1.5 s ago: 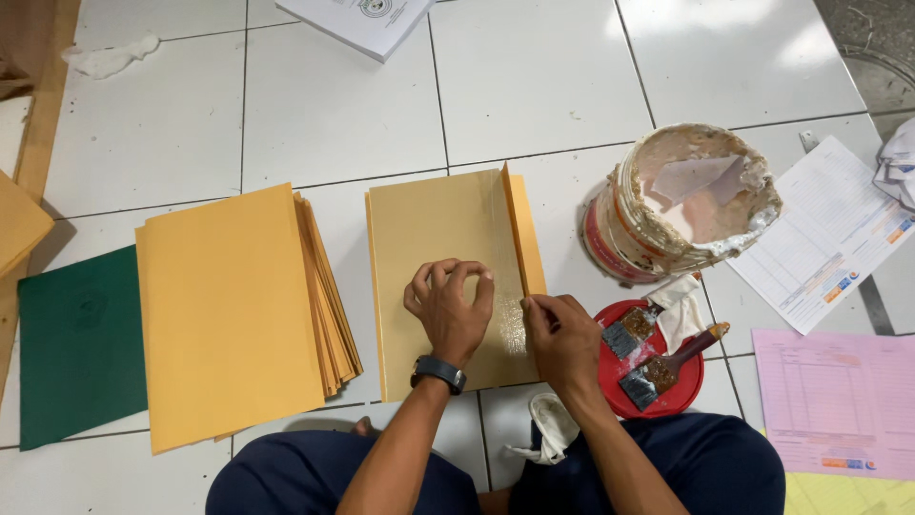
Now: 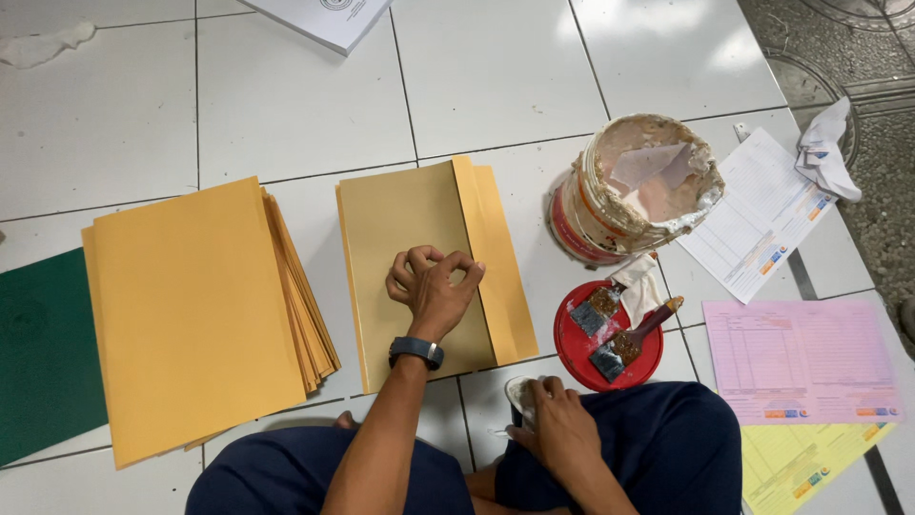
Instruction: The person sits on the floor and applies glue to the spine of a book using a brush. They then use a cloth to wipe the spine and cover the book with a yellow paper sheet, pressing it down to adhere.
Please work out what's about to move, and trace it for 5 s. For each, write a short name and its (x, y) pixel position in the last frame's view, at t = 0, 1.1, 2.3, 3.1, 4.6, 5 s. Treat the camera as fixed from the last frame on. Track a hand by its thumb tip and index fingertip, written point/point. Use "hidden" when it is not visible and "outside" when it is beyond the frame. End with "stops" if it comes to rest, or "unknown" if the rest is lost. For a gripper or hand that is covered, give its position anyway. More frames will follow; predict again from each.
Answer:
small white wiping cloth: (520, 401) (505, 325) (505, 322) (500, 301) (482, 251) (458, 177)
left hand: (482, 267)/(475, 283) (482, 270)/(464, 283) (477, 275)/(453, 261) (478, 269)/(458, 251) (469, 269)/(456, 260) (468, 269)/(459, 263)
right hand: (512, 429)/(529, 389) (500, 317)/(506, 312) (507, 309)/(507, 313) (502, 291)/(500, 291) (483, 247)/(494, 249) (458, 176)/(483, 184)

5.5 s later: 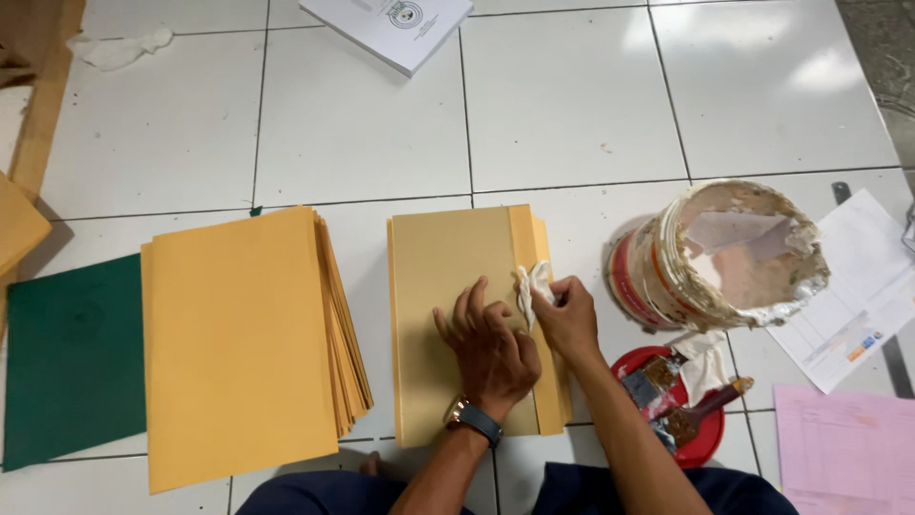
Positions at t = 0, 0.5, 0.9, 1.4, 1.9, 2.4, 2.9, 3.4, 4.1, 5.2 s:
small white wiping cloth: (533, 290) (556, 405) (542, 304) (555, 412) (549, 428) (550, 421) (549, 417) (525, 305) (592, 397) (558, 358)
left hand: (515, 336)/(510, 317) (504, 324)/(501, 301) (505, 326)/(501, 303) (494, 329)/(498, 301) (493, 326)/(498, 299) (491, 328)/(497, 300) (484, 327)/(494, 300) (476, 335)/(488, 303) (477, 341)/(496, 319) (488, 338)/(499, 307)
right hand: (532, 289)/(548, 292) (556, 403)/(560, 410) (540, 298)/(552, 295) (559, 399)/(563, 401) (550, 419)/(562, 420) (538, 406)/(559, 397) (537, 400)/(564, 400) (519, 291)/(552, 298) (613, 384)/(616, 380) (556, 370)/(556, 366)

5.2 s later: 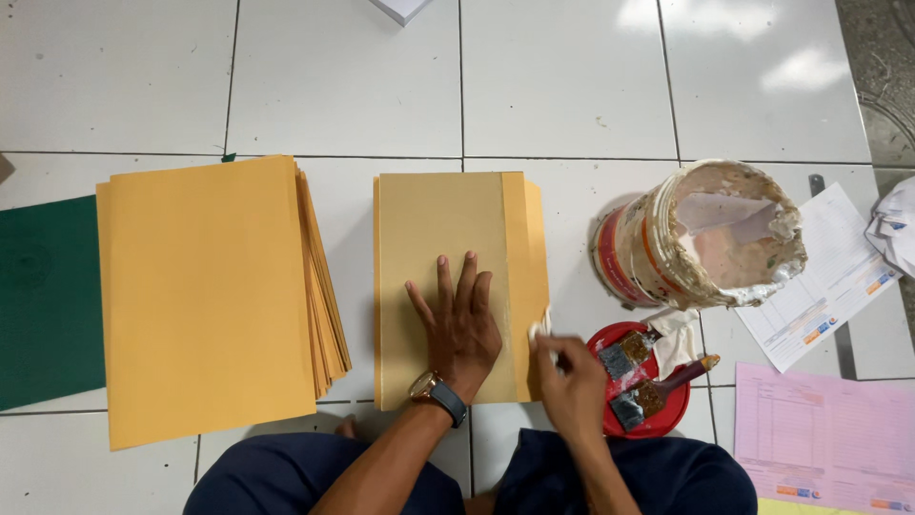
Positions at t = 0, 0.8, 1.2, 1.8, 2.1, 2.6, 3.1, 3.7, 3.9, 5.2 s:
small white wiping cloth: (540, 329) (533, 289) (539, 329) (539, 324) (526, 181) (531, 267) (521, 166) (505, 448) (565, 449) (496, 193)
right hand: (537, 340)/(537, 336) (536, 322)/(524, 301) (540, 356)/(527, 341) (539, 352)/(527, 336) (524, 210)/(517, 204) (534, 295)/(523, 286) (525, 187)/(513, 183) (541, 469)/(511, 446) (598, 449)/(578, 434) (490, 192)/(488, 190)

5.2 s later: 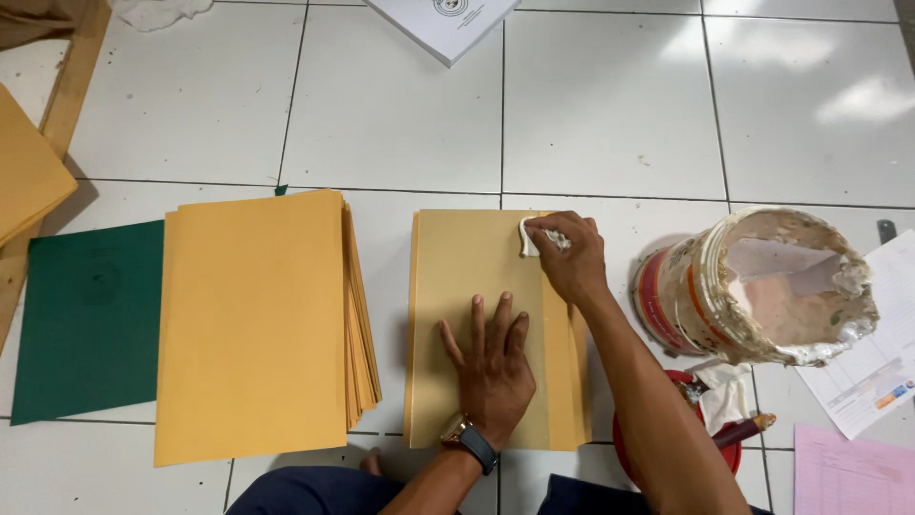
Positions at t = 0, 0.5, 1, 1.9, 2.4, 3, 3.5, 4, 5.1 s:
book with yellow paper cover and tan back: (489, 323) (489, 323) (489, 323) (484, 334) (457, 282) (443, 388) (461, 351) (454, 353) (452, 350)
small white wiping cloth: (538, 237) (554, 465) outside outside outside outside outside outside outside
left hand: (507, 346)/(524, 319) (500, 345)/(517, 328) (501, 412)/(514, 374) (496, 431)/(507, 411) (424, 360)/(486, 311) (388, 363)/(416, 322) (411, 264)/(423, 226) (493, 333)/(497, 296) (563, 471)/(574, 394)
right hand: (530, 231)/(528, 229) (547, 429)/(545, 416) (588, 460)/(596, 428) (562, 421)/(578, 382) (602, 483)/(605, 457) (554, 478)/(553, 425) (514, 416)/(525, 391) (510, 427)/(516, 401) (598, 483)/(595, 466)

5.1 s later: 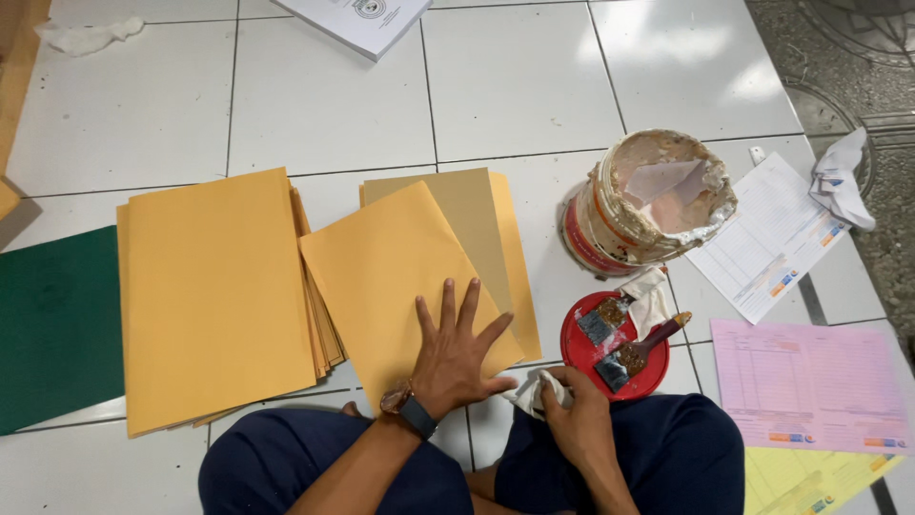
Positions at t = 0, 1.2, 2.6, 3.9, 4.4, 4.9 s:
small white wiping cloth: (539, 393) (493, 308) (396, 149) (412, 167) (489, 323) (454, 252)
left hand: (512, 375)/(511, 305) (424, 277)/(422, 252) (434, 274)/(422, 234) stops
right hand: (546, 385)/(542, 373) (488, 332)/(480, 323) (418, 171)/(420, 170) (424, 184)/(430, 181) (490, 335)/(493, 325) (461, 266)/(465, 253)

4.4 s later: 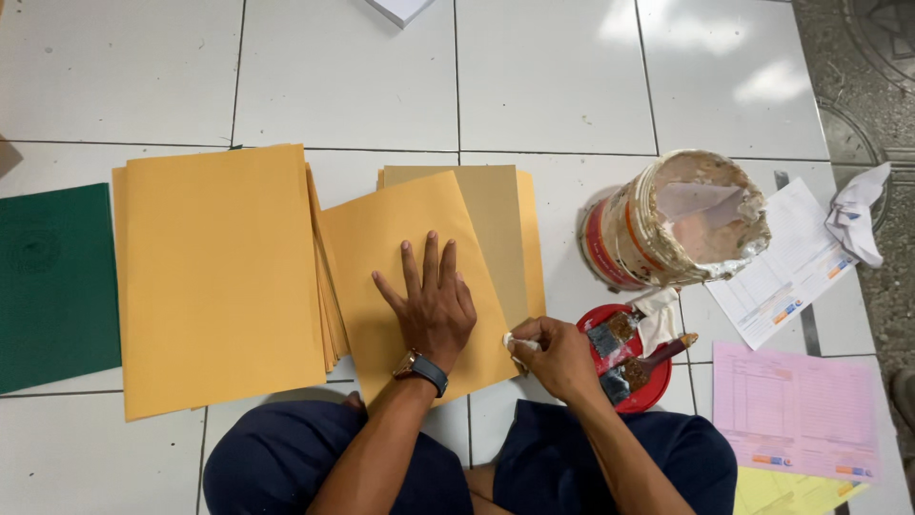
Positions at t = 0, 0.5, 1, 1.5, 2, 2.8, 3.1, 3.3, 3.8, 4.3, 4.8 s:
book with yellow paper cover and tan back: (416, 289) (416, 289) (416, 289) (420, 302) (467, 350) (610, 512) outside outside (126, 338) (208, 273) (203, 289)
small white wiping cloth: (518, 345) (487, 266) (527, 429) hidden hidden hidden (491, 511) (491, 511) (491, 511) hidden hidden
left hand: (454, 276)/(450, 242) (455, 275)/(451, 240) (456, 278)/(454, 245) (438, 299)/(444, 277) (468, 338)/(483, 322) (573, 479)/(604, 431) outside outside outside (154, 343)/(136, 319) (93, 413)/(109, 381)
right hand: (509, 348)/(511, 336) (484, 272)/(489, 258) (522, 416)/(524, 409) (476, 385)/(473, 399) (528, 407)/(524, 397) outside/(681, 498) outside/(701, 504) (724, 503)/(702, 443) (275, 376)/(274, 322) (288, 308)/(309, 286) (303, 350)/(317, 328)

